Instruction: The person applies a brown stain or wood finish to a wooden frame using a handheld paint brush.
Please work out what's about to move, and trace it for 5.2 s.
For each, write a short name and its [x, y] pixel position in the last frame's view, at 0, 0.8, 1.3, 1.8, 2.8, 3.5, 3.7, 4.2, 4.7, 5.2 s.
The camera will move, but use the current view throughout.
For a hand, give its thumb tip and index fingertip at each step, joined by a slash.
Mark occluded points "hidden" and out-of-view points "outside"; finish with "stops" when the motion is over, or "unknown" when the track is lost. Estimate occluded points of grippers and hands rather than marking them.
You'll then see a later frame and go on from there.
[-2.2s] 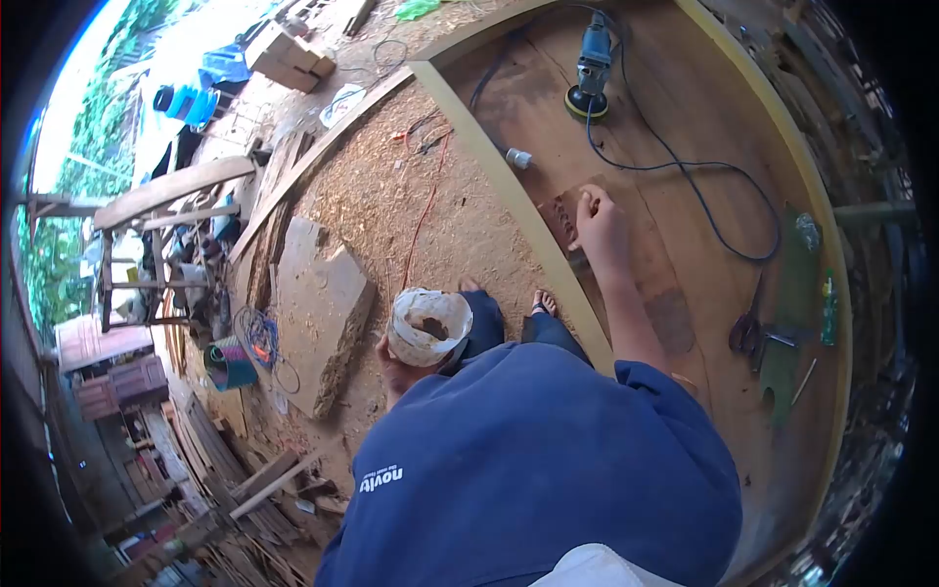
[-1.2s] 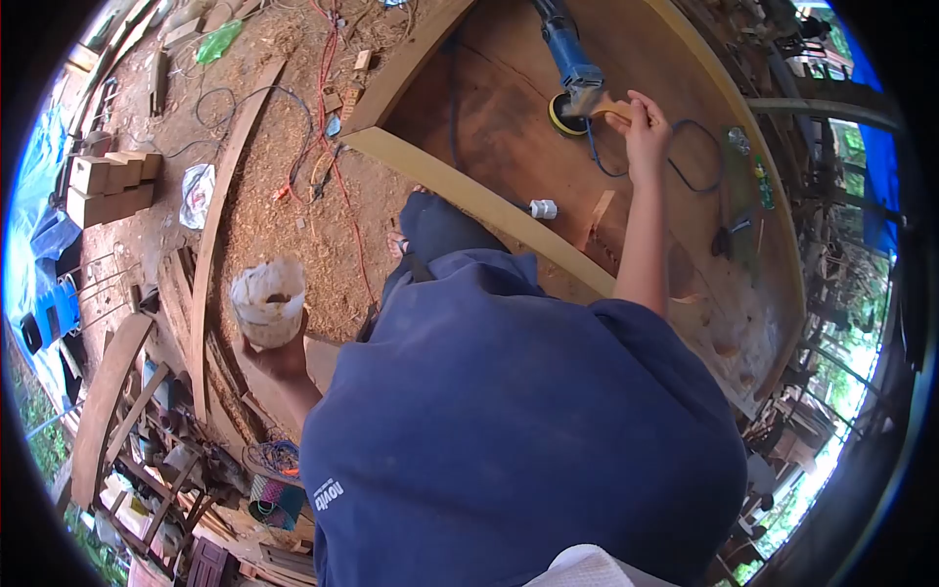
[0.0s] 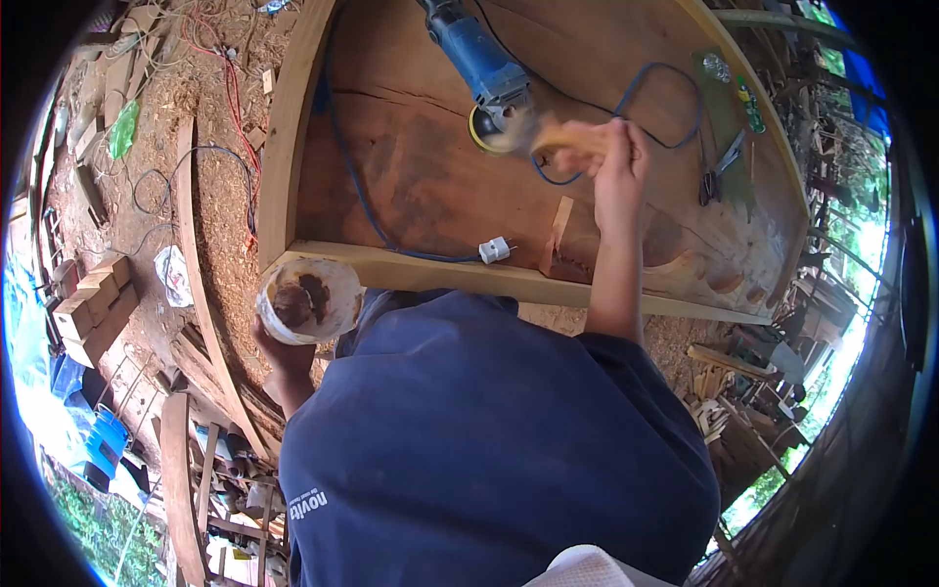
stained white plastic cup: [308, 299] [307, 293] [308, 290] [308, 288] [300, 295] [274, 320] [230, 313] [129, 267] [131, 226] [121, 251]
wooden-handled paint brush: [543, 135] [521, 141] [550, 37] [451, 7] [500, 50] [428, 156] [209, 328] [161, 281] [315, 307] [220, 248]
left hand: [273, 316]/[280, 283] [257, 297]/[280, 273] [249, 298]/[281, 272] [245, 286]/[282, 264] [242, 291]/[277, 270] [226, 328]/[251, 301] [188, 323]/[212, 293] [125, 288]/[122, 253] [101, 232]/[124, 208] unknown
right hand: [635, 129]/[616, 132] [569, 127]/[564, 135] [542, 30]/[541, 50] outside/[450, 7] outside [364, 94]/[363, 74] [183, 284]/[188, 271] [175, 271]/[183, 281] [322, 309]/[323, 314] [212, 255]/[229, 251]

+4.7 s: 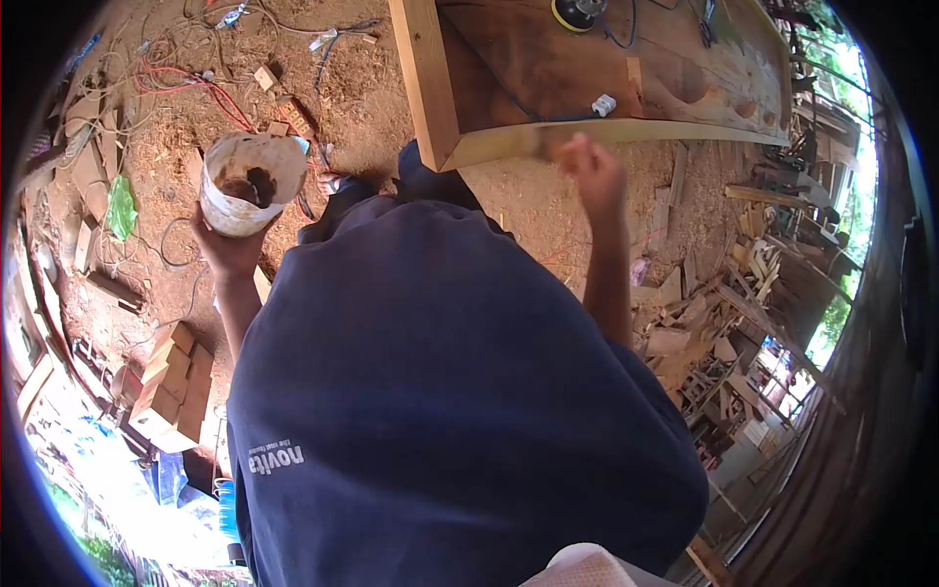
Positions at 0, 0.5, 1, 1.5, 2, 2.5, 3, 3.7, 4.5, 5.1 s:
stained white plastic cup: [251, 182] [234, 230] [223, 268] hidden hidden hidden hidden hidden hidden hidden
wooden-handled paint brush: [558, 145] [473, 104] [448, 149] [407, 78] outside hidden outside hidden hidden hidden
right hand: [574, 139]/[562, 152] [470, 108]/[475, 109] [460, 125]/[451, 121] [425, 36]/[411, 46] outside unknown

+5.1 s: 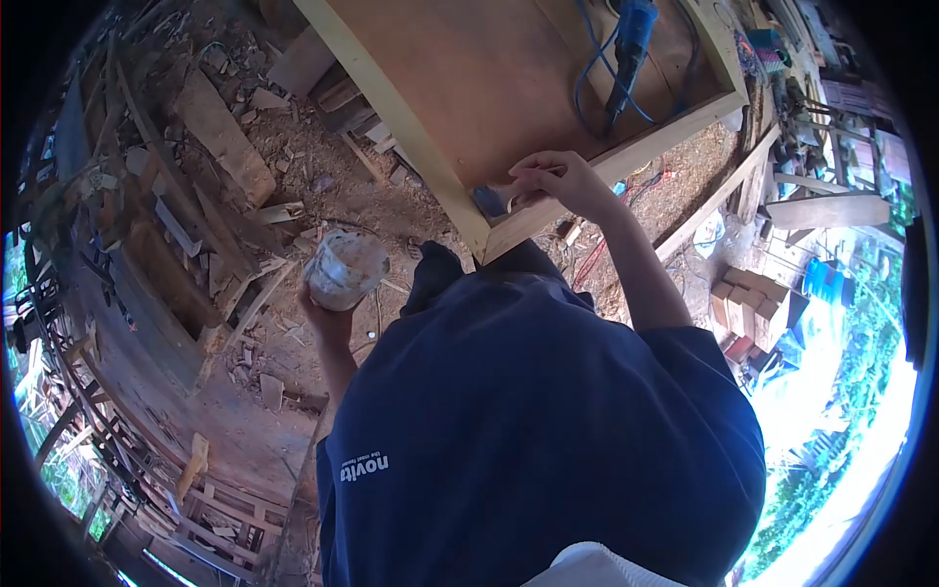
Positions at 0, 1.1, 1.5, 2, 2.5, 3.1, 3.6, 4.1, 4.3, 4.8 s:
stained white plastic cup: [345, 269] [362, 241] [362, 236] [359, 227] [356, 231] [357, 227] [358, 216] [365, 233] [356, 256] [345, 298]
wooden-handled paint brush: [506, 195] [517, 33] outside [439, 14] outside outside [372, 142] [342, 204] [364, 129] [377, 166]
left hand: [302, 283]/[318, 259] [317, 249]/[338, 235] [318, 243]/[341, 229] [315, 230]/[340, 218] [313, 239]/[335, 224] [313, 239]/[335, 224] [314, 232]/[338, 211] [318, 252]/[346, 223] [319, 276]/[342, 248] [312, 323]/[329, 294]
right hand: [535, 163]/[528, 162] [520, 58]/[512, 58] [529, 9]/[520, 8] outside outside outside [407, 112]/[400, 113] [369, 181]/[357, 178] [396, 148]/[393, 144] [388, 172]/[387, 165]

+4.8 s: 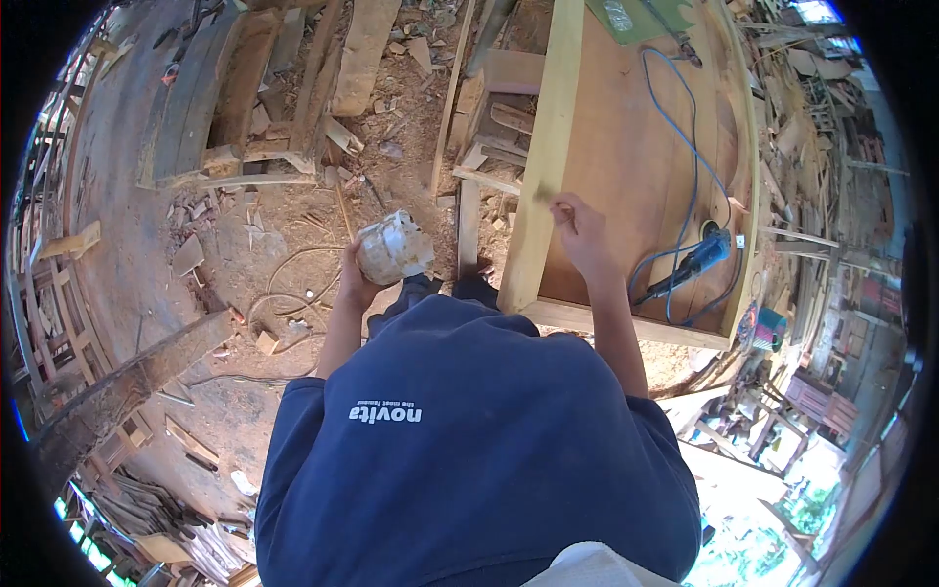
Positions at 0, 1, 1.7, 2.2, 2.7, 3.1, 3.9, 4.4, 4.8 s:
stained white plastic cup: [393, 249] [311, 268] [331, 176] [346, 132] [376, 51] [382, 50] [380, 64] [387, 61] [369, 74]
wooden-handled paint brush: [550, 200] [520, 126] [477, 104] [508, 79] [494, 66] [536, 42] [489, 24] [525, 12] [520, 17]
left hand: [352, 239]/[380, 233] [269, 265]/[289, 256] [292, 166]/[313, 168] [310, 118]/[332, 124] [349, 31]/[366, 45] [357, 29]/[372, 44] [353, 46]/[367, 58] [358, 43]/[373, 54] [337, 62]/[354, 70]
right hand: [554, 210]/[555, 205] [511, 124]/[513, 122] [509, 99]/[503, 100] [520, 77]/[518, 80] [517, 68]/[512, 70] [534, 49]/[534, 50] [519, 25]/[516, 26] [537, 11]/[536, 13] [527, 8]/[528, 13]

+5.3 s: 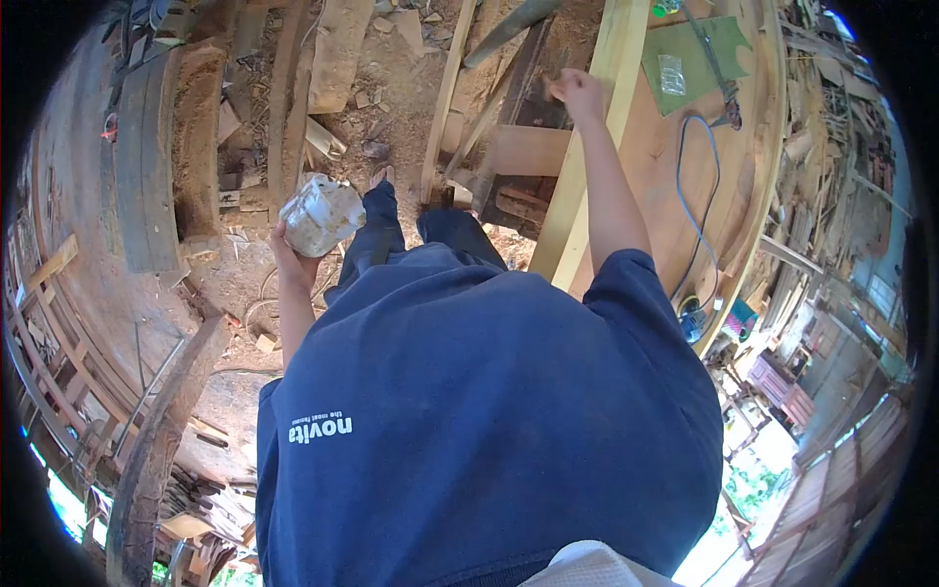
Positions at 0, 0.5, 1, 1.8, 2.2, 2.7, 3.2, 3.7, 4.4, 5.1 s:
stained white plastic cup: [321, 214] [314, 208] [302, 204] [454, 180] [423, 145] [423, 205] [463, 283] [512, 219] [489, 101] [507, 154]
wooden-handled paint brush: [549, 87] [565, 68] [509, 54] [496, 224] [570, 241] [555, 272] [553, 321] [581, 261] [623, 295] [667, 214]
left hand: [279, 220]/[301, 206] [271, 212]/[293, 197] [259, 205]/[283, 194] [412, 133]/[460, 152] [382, 115]/[432, 120] [378, 219]/[404, 143] [428, 299]/[444, 228] [469, 173]/[507, 172] [453, 63]/[480, 72] [498, 121]/[493, 125]
right hand: [570, 73]/[568, 71] [572, 57]/[578, 57] [554, 55]/[543, 54] [497, 245]/[494, 227] [649, 289]/[634, 280] [614, 286]/[605, 277] [582, 319]/[566, 311] [608, 280]/[586, 266] [631, 289]/[626, 295] [674, 203]/[660, 217]

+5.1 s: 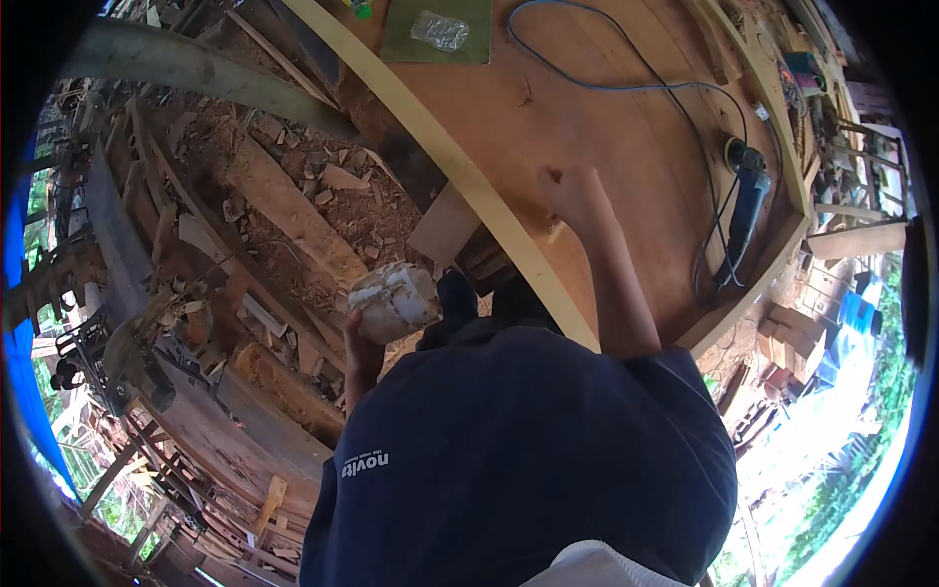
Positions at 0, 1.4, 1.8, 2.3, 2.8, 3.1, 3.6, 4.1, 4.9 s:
stained white plastic cup: [393, 301] [420, 297] [425, 297] [292, 336] hidden hidden hidden outside [322, 425]
wooden-handled paint brush: [553, 176] [560, 98] [510, 125] [622, 281] [622, 334] [623, 338] [620, 330] [593, 320] [308, 466]
left hand: [353, 310]/[371, 290] [382, 301]/[394, 280] [386, 302]/[400, 281] [287, 336]/[321, 249] outside outside outside outside [292, 442]/[299, 404]
right hand: [544, 159]/[552, 187] [565, 110]/[562, 111] [521, 125]/[521, 128] [621, 278]/[620, 278] [639, 330]/[626, 340] [645, 337]/[631, 346] [640, 321]/[629, 331] [602, 300]/[604, 298] [305, 471]/[312, 453]

